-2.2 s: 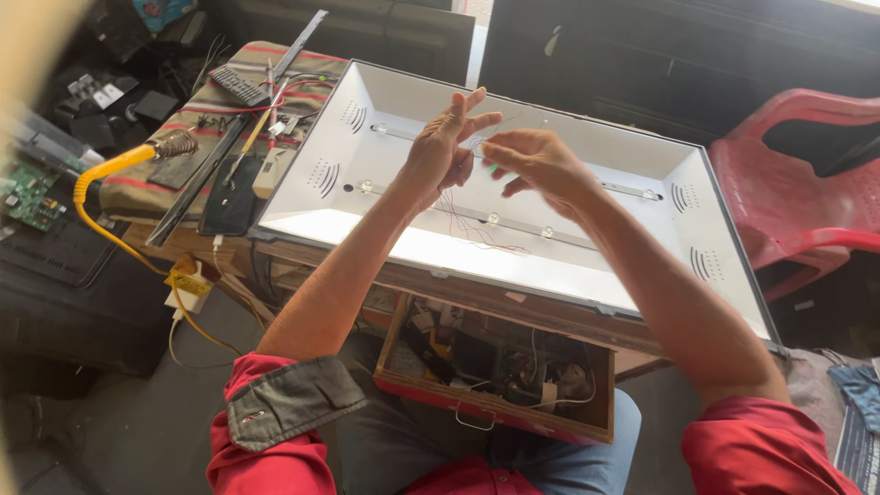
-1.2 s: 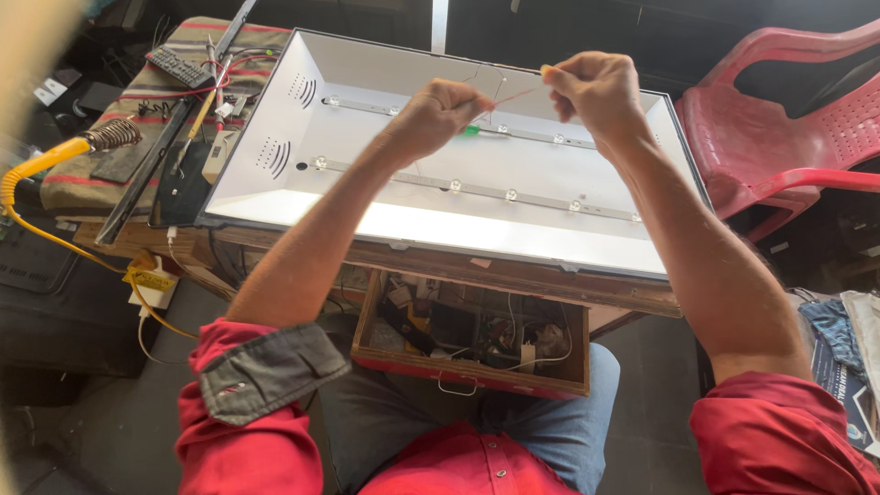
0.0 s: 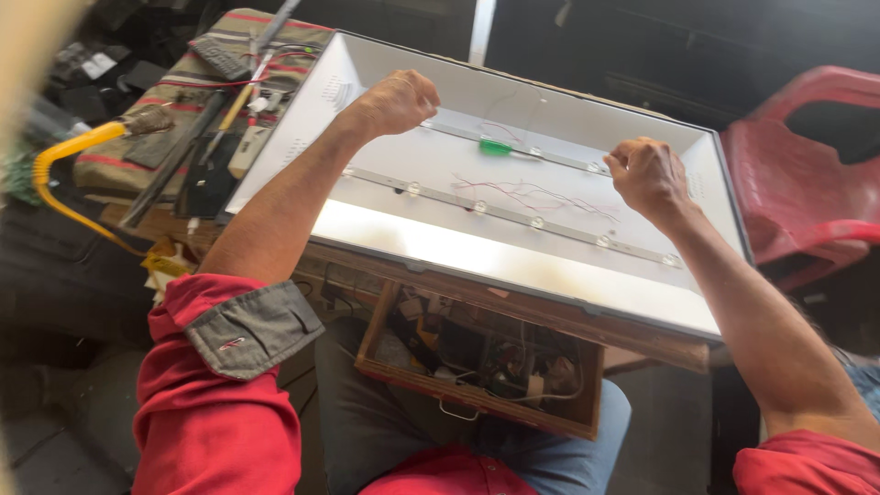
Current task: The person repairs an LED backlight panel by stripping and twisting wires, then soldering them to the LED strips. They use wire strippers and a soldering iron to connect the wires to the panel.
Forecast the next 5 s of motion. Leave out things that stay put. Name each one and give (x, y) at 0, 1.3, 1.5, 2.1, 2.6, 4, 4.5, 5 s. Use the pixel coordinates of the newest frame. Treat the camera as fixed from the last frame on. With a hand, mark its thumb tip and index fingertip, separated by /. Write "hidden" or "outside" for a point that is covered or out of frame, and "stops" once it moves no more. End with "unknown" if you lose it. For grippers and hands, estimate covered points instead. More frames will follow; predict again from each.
dark-handled wire strippers: hidden hidden hidden hidden (523, 368) (569, 135) (557, 124) (556, 125)
red-fronted wooden drawer: (470, 397) (470, 397) (470, 397) (470, 397) (460, 394) (482, 333) stops
thin red and black LED lead wires: (512, 115) (512, 115) (512, 115) (512, 115) (512, 115) (530, 119) (534, 125) (533, 128)
right hand: (609, 159)/(614, 163) (536, 391)/(529, 381) (526, 378)/(508, 364) (498, 379)/(484, 367) (521, 382)/(518, 363) (582, 158)/(587, 149) (569, 146)/(575, 140) (571, 144)/(575, 139)

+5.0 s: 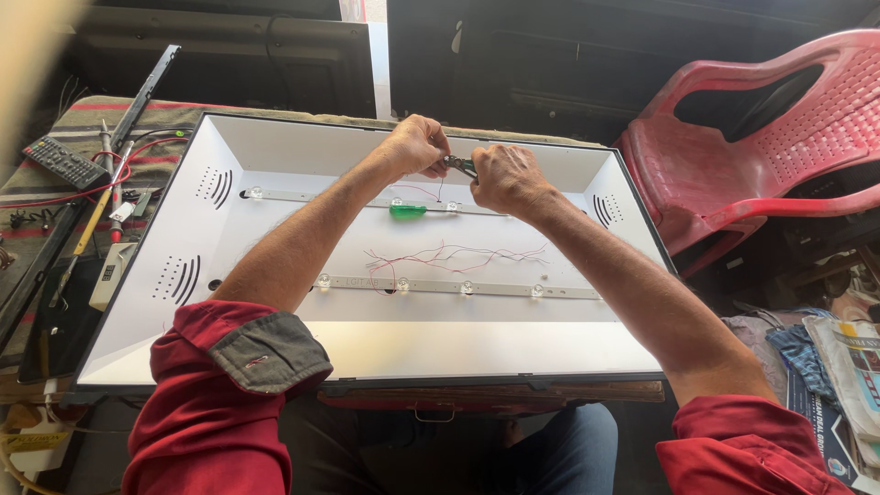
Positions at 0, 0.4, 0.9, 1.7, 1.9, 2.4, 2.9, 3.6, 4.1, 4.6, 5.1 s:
dark-handled wire strippers: (465, 166) (467, 168) (467, 168) (433, 164) (429, 167) (445, 161) (468, 186) (456, 206) (459, 205) (460, 198) (407, 186)
thin red and black LED lead wires: (439, 183) (441, 183) (441, 183) (400, 154) (403, 152) (422, 166) (435, 180) (441, 176) (440, 176) (433, 180) hidden
left hand: (446, 147)/(449, 152) (444, 151)/(451, 155) (446, 150)/(452, 155) (406, 77)/(412, 83) (400, 77)/(411, 76) (415, 168)/(430, 151) (424, 164)/(426, 172) (430, 164)/(430, 173) (433, 164)/(433, 172) (419, 154)/(418, 162) (191, 128)/(196, 132)
right hand: (483, 183)/(486, 176) (487, 186)/(488, 180) (488, 186)/(489, 184) (421, 175)/(417, 171) (418, 179)/(419, 183) (431, 173)/(433, 179) (444, 172)/(443, 187) (436, 197)/(432, 212) (441, 198)/(438, 213) (440, 190)/(439, 202) (418, 195)/(398, 180)

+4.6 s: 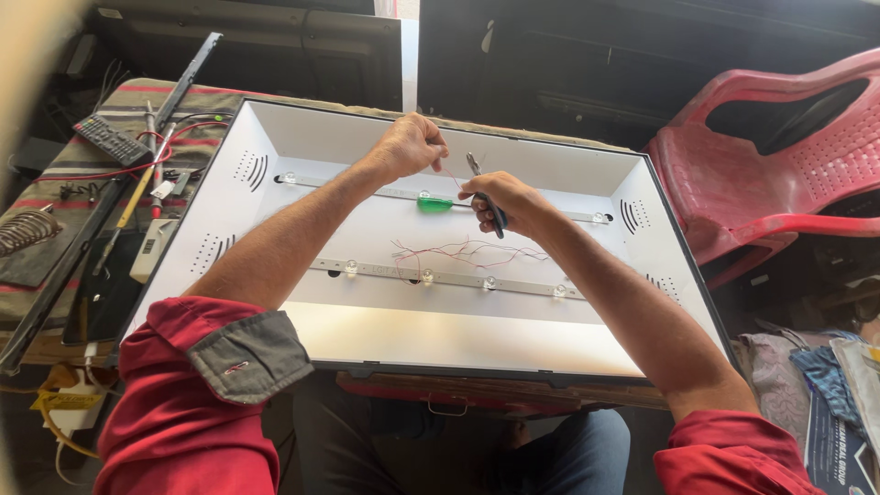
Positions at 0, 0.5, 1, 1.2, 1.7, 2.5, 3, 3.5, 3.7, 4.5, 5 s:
yellow soldering iron: hidden outside outside outside outside outside (742, 209) (620, 200) (607, 193) (577, 199) (566, 202)
dark-handled wire strippers: (485, 197) (435, 181) (225, 144) (196, 138) hidden hidden hidden hidden hidden hidden hidden
thin red and black LED lead wires: (461, 176) hidden hidden hidden hidden hidden (474, 166) (474, 166) (471, 171) (486, 167) (489, 168)
left hand: (447, 150)/(445, 159) (232, 113)/(236, 118) (172, 120)/(178, 98) (81, 140)/(69, 126) (39, 257)/(23, 250) (41, 238)/(11, 209) (414, 144)/(406, 160) (448, 168)/(426, 169) (450, 165)/(442, 171) (473, 161)/(477, 157) (483, 157)/(486, 156)
right hand: (466, 187)/(464, 199) (446, 190)/(427, 174) (254, 143)/(203, 137) (232, 147)/(197, 143) (205, 173)/(195, 150) (101, 218)/(30, 157) (691, 174)/(695, 148) (588, 188)/(591, 173) (577, 188)/(582, 171) (555, 200)/(555, 182) (548, 207)/(546, 190)

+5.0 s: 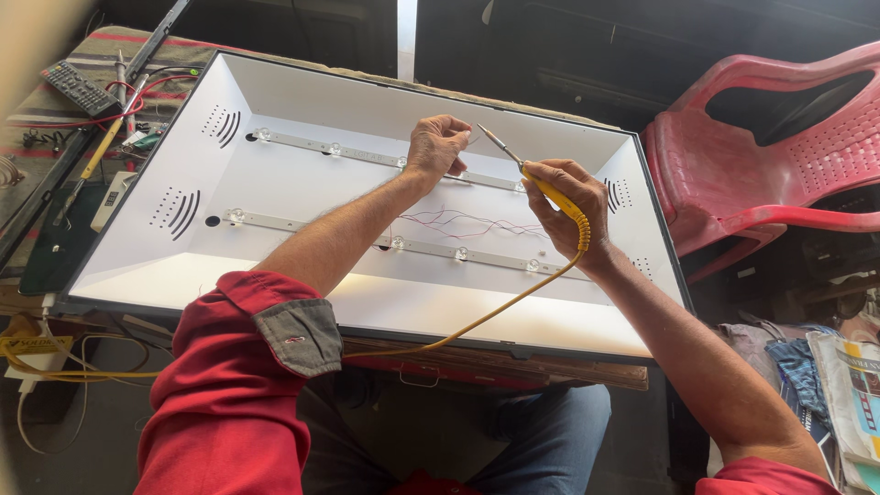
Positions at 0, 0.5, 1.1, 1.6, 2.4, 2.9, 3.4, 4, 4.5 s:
yellow soldering iron: (536, 179) (534, 186) (532, 186) (531, 186) (529, 190) (547, 172) (497, 122) (496, 126) (521, 110)
right hand: (525, 186)/(523, 168) (521, 192)/(515, 177) (520, 194)/(513, 179) (518, 194)/(511, 179) (515, 196)/(507, 181) (524, 176)/(523, 163) (485, 143)/(473, 128) (480, 148)/(483, 148) (503, 115)/(511, 119)

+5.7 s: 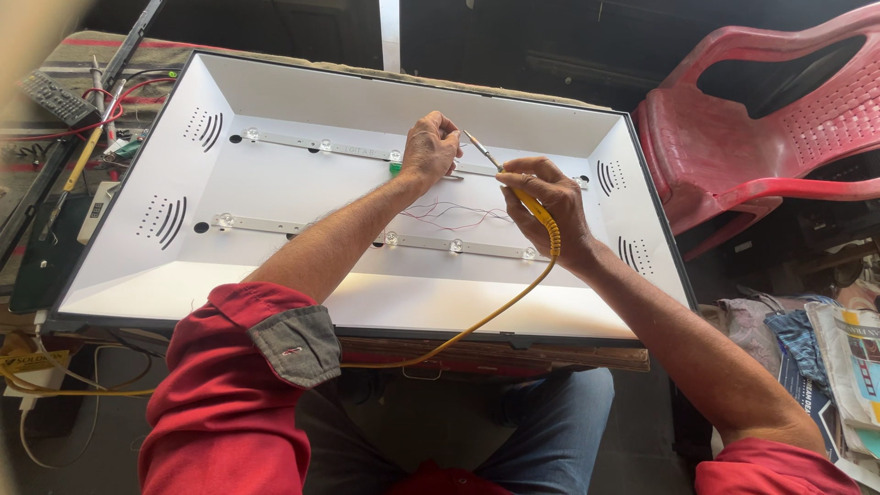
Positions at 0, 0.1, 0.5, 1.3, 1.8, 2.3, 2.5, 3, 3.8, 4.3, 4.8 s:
yellow soldering iron: (513, 186) (513, 186) (511, 187) (507, 184) (506, 187) (504, 185) (502, 186) (501, 185) (505, 188) (506, 189) (529, 167)
right hand: (502, 190)/(495, 182) (502, 191)/(495, 183) (500, 191)/(494, 183) (496, 189)/(491, 182) (494, 189)/(489, 183) (493, 189)/(486, 182) (491, 189)/(485, 182) (489, 189)/(484, 180) (494, 191)/(487, 183) (495, 192)/(490, 185) (504, 169)/(502, 157)

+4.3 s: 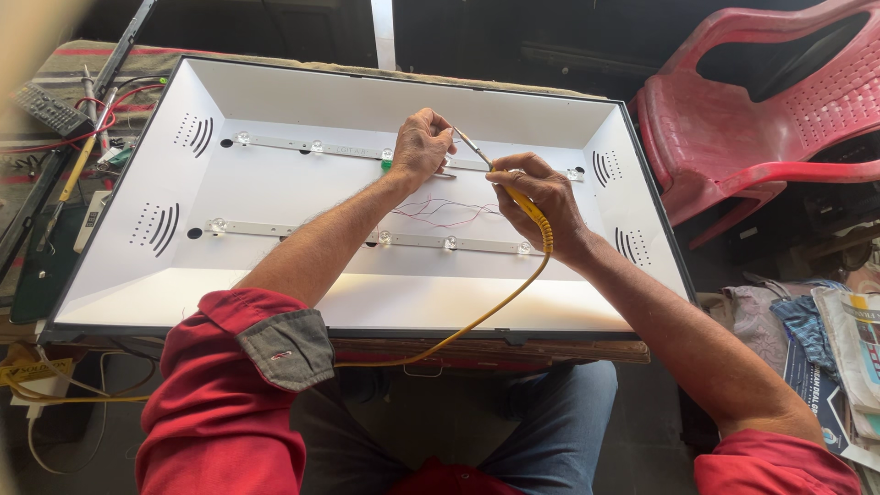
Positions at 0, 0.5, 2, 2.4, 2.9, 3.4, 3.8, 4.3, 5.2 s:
yellow soldering iron: (505, 184) (527, 161) (483, 134) (476, 135) (479, 131) (503, 133) (515, 125) (491, 123) (528, 109)
left hand: (451, 128)/(451, 129) (450, 129)/(453, 131) (463, 132)/(463, 138) (455, 144)/(465, 143) (471, 140)/(467, 136) (457, 137)/(460, 138) (462, 131)/(464, 134) (459, 131)/(464, 135) (455, 121)/(455, 128)
right hand: (493, 187)/(488, 180) (502, 164)/(500, 152) (469, 144)/(457, 101) (471, 157)/(456, 103) (470, 152)/(460, 102) (492, 156)/(477, 111) (498, 144)/(490, 132) (478, 147)/(474, 144) (493, 119)/(506, 124)

